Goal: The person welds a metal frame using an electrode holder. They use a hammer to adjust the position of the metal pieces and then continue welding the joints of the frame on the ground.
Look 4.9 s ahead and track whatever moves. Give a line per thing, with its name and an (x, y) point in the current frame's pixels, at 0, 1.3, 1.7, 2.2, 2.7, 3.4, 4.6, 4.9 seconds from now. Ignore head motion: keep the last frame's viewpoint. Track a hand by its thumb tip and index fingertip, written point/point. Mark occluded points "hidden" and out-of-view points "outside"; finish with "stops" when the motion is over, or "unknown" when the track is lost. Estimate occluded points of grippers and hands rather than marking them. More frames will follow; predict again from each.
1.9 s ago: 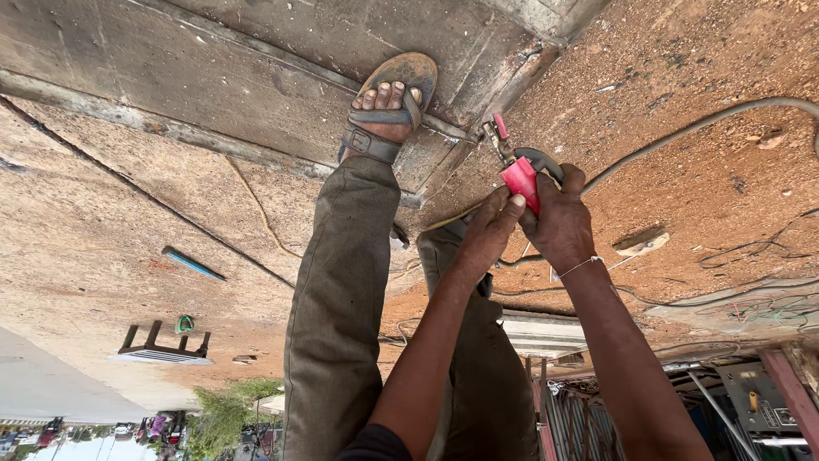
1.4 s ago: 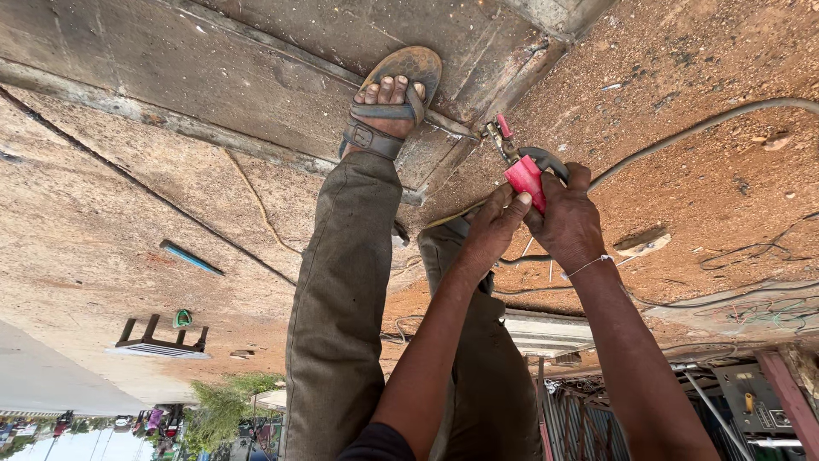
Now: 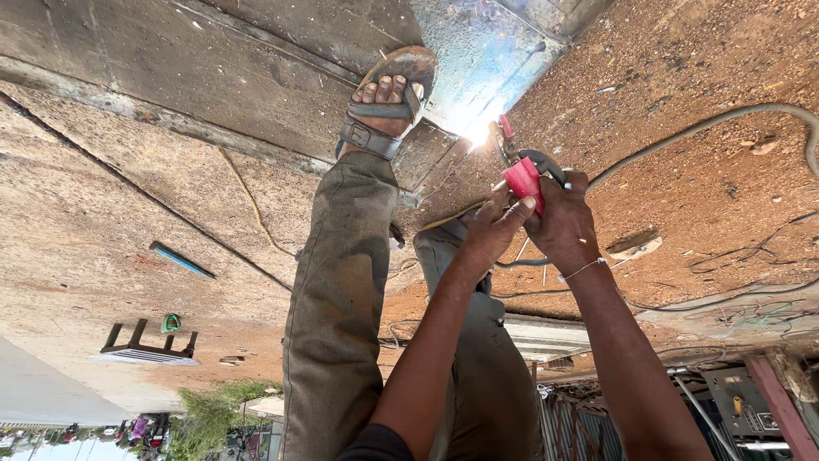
red welding electrode holder: (520, 173) (518, 170) (517, 171) (518, 168) (526, 161) (523, 172) (518, 194) (516, 193)
left hand: (530, 199)/(518, 179) (530, 199)/(512, 181) (528, 199)/(516, 181) (531, 199)/(518, 181) (529, 196)/(511, 176) (531, 203)/(516, 181) (523, 226)/(512, 198) (526, 227)/(515, 196)
right hand: (525, 209)/(540, 181) (526, 210)/(538, 179) (524, 210)/(537, 180) (528, 207)/(544, 176) (525, 198)/(538, 165) (517, 204)/(539, 175) (504, 220)/(519, 200) (501, 222)/(520, 199)

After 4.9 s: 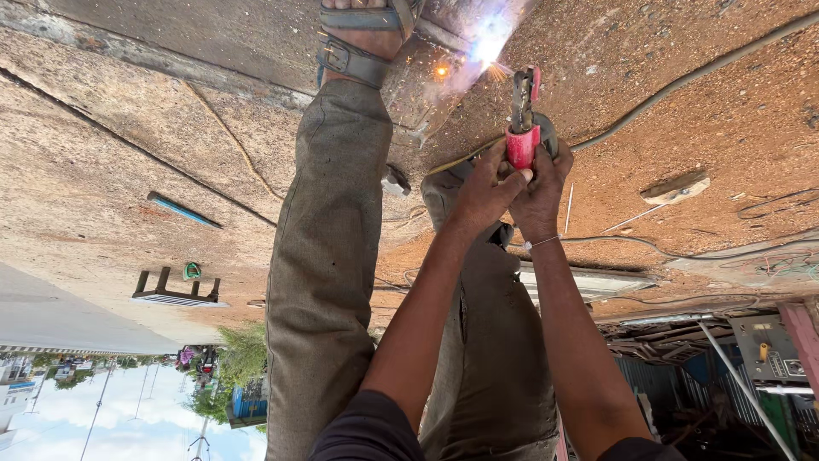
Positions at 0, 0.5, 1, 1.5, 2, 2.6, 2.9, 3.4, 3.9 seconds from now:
red welding electrode holder: (521, 134) (536, 130) (523, 99) (521, 91) (534, 89) (529, 91) (530, 92) (532, 101) (526, 102)
left hand: (531, 174)/(520, 138) (535, 171)/(524, 135) (536, 151)/(515, 120) (533, 141)/(517, 116) (538, 139)/(522, 112) (540, 142)/(513, 116) (538, 139)/(516, 117) (537, 144)/(520, 118) (532, 143)/(512, 119)
right hand: (504, 169)/(526, 141) (522, 159)/(544, 129) (513, 137)/(543, 102) (519, 133)/(552, 102) (520, 128)/(552, 96) (517, 130)/(543, 101) (516, 130)/(543, 103) (516, 138)/(539, 111) (515, 140)/(541, 111)

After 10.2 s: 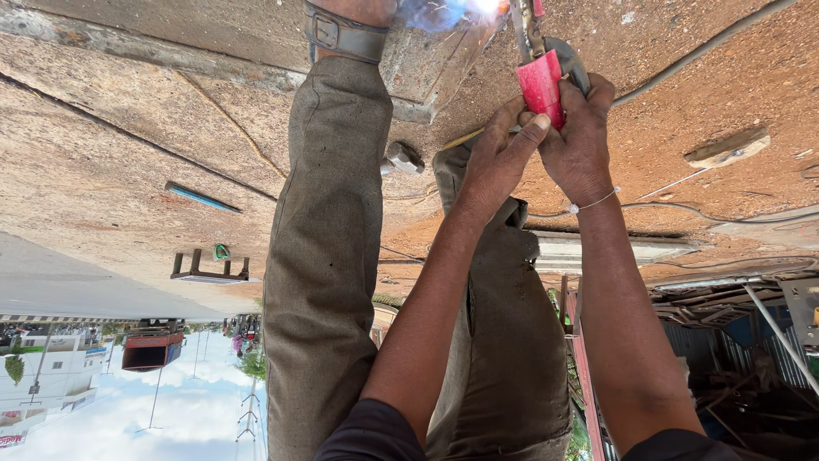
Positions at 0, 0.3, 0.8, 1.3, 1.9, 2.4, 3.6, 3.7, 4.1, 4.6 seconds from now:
red welding electrode holder: (539, 74) (542, 77) (536, 75) (535, 77) (538, 75) (534, 77) (532, 76) (534, 77) (585, 96) (602, 128)
left hand: (542, 120)/(519, 102) (541, 121)/(521, 101) (540, 121)/(517, 101) (537, 121)/(520, 103) (541, 120)/(523, 100) (540, 119)/(523, 99) (538, 120)/(519, 101) (537, 127)/(519, 105) (528, 118)/(514, 98) (519, 119)/(499, 96)
right hand: (527, 114)/(546, 85) (527, 117)/(552, 76) (526, 115)/(546, 71) (525, 116)/(544, 80) (521, 109)/(546, 74) (519, 113)/(545, 80) (518, 116)/(543, 83) (521, 116)/(545, 82) (563, 122)/(574, 93) (581, 153)/(587, 131)

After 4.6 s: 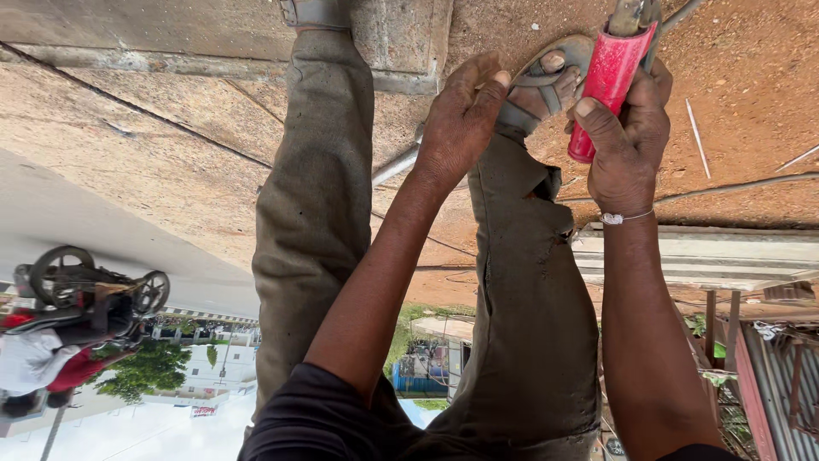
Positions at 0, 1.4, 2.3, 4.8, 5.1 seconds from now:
red welding electrode holder: (614, 69) hidden outside hidden outside
left hand: (504, 74)/(492, 54) (487, 96)/(494, 75) (499, 108)/(501, 80) (491, 94)/(493, 66) (491, 97)/(495, 71)

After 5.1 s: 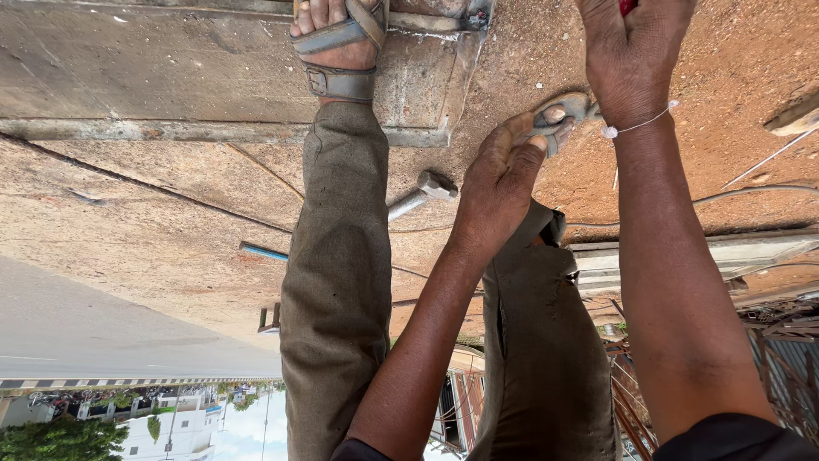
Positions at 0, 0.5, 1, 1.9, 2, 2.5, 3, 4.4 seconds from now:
red welding electrode holder: (627, 6) outside outside outside outside outside (625, 44) (596, 47)
left hand: (539, 141)/(528, 119) (533, 144)/(524, 126) (540, 147)/(525, 125) (537, 147)/(526, 125) (539, 144)/(525, 123) (538, 143)/(526, 124) (543, 124)/(533, 99) (658, 79)/(637, 48)
right hand: outside/(597, 5) outside outside outside outside outside (603, 75)/(624, 39) (627, 3)/(607, 15)

